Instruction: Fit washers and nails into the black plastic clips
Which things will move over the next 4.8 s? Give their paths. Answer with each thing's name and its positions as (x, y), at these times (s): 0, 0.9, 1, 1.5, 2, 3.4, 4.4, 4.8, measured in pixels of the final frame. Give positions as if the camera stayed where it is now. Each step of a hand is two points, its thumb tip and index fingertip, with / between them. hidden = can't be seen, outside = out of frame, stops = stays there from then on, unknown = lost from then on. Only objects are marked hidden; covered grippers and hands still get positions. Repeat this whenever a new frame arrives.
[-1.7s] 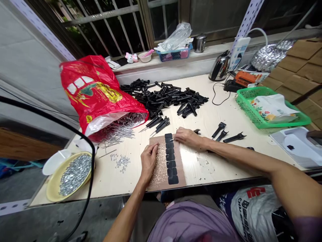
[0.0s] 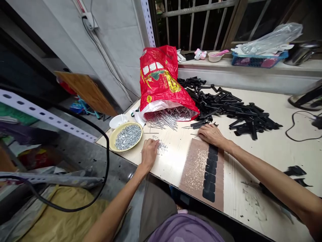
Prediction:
black plastic clip with nail: (210, 127) (211, 147) (214, 149) (224, 157) (227, 159) (250, 167) hidden hidden
left hand: (158, 144)/(160, 141) (182, 139)/(182, 139) (184, 140)/(184, 140) (190, 143)/(190, 141) (194, 145)/(194, 143) (203, 150)/(199, 143) (188, 149)/(189, 145) (164, 142)/(165, 142)
right hand: (199, 134)/(200, 135) (192, 144)/(188, 142) (195, 144)/(191, 142) (201, 146)/(199, 146) (202, 149)/(202, 147) (225, 164)/(221, 169) (208, 136)/(207, 136) (202, 132)/(200, 131)

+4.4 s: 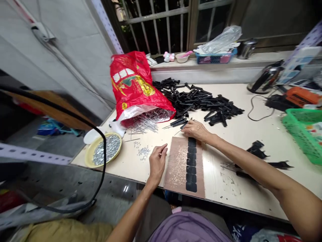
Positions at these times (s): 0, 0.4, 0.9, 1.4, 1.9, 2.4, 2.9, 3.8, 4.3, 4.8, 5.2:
black plastic clip with nail: (187, 125) (183, 123) (181, 123) (184, 141) (190, 144) (197, 147) (199, 149) (205, 151) (220, 154) (220, 157) (221, 159)
left hand: (165, 150)/(167, 146) (144, 148)/(146, 147) (146, 144)/(147, 145) (155, 141)/(155, 140) (160, 142)/(161, 142) (167, 144)/(166, 141) (169, 144)/(168, 143) (174, 147)/(173, 141) (182, 150)/(178, 141) stops
right hand: (184, 133)/(184, 133) (179, 130)/(178, 129) (177, 128)/(178, 129) (168, 145)/(160, 141) (173, 146)/(169, 143) (177, 147)/(174, 146) (177, 147)/(178, 147) (185, 147)/(184, 147) (201, 155)/(200, 159) unknown

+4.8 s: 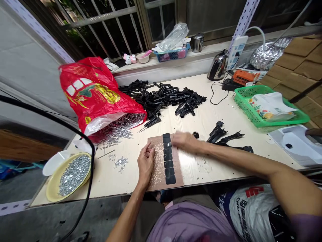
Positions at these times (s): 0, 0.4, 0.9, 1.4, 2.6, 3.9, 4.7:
black plastic clip with nail: (153, 122) (153, 122) (153, 122) (153, 124) (174, 130) (181, 139) (181, 143)
left hand: (154, 149)/(151, 143) (155, 150)/(151, 143) (153, 150)/(152, 144) (111, 171)/(114, 164) (142, 131)/(145, 132) (148, 141)/(150, 140) (153, 142)/(155, 141)

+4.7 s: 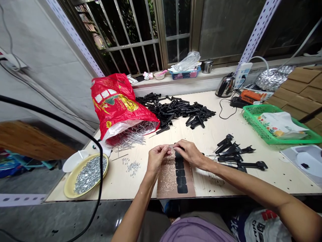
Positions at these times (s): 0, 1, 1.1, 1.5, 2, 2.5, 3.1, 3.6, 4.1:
black plastic clip with nail: (194, 151) (205, 154) (206, 154) (212, 154) hidden hidden hidden hidden hidden
black plastic clip with nail: (163, 130) (163, 130) (163, 130) (163, 130) (164, 132) (169, 134) (164, 153) (169, 155) (176, 155)
left hand: (169, 147)/(170, 147) (169, 152)/(164, 145) (168, 152)/(164, 145) (168, 152)/(163, 146) (138, 163)/(140, 158) (126, 163)/(130, 162) (131, 157)/(133, 156) (135, 159)/(137, 159) (142, 162)/(143, 158)

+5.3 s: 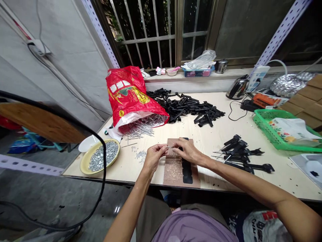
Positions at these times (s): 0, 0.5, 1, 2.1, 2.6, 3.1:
black plastic clip with nail: (186, 149) (211, 140) hidden hidden hidden hidden
left hand: (168, 147)/(168, 146) (177, 150)/(175, 143) (176, 148)/(174, 143) (174, 147)/(172, 143) (177, 147)/(174, 143) (175, 148)/(174, 145)
right hand: (174, 148)/(173, 150) (193, 144)/(192, 145) unknown

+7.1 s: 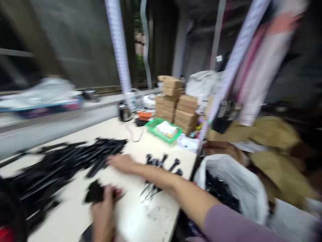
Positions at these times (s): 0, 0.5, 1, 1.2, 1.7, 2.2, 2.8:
bunch of black plastic clips: hidden (92, 200) (77, 206) (78, 206) outside hidden hidden

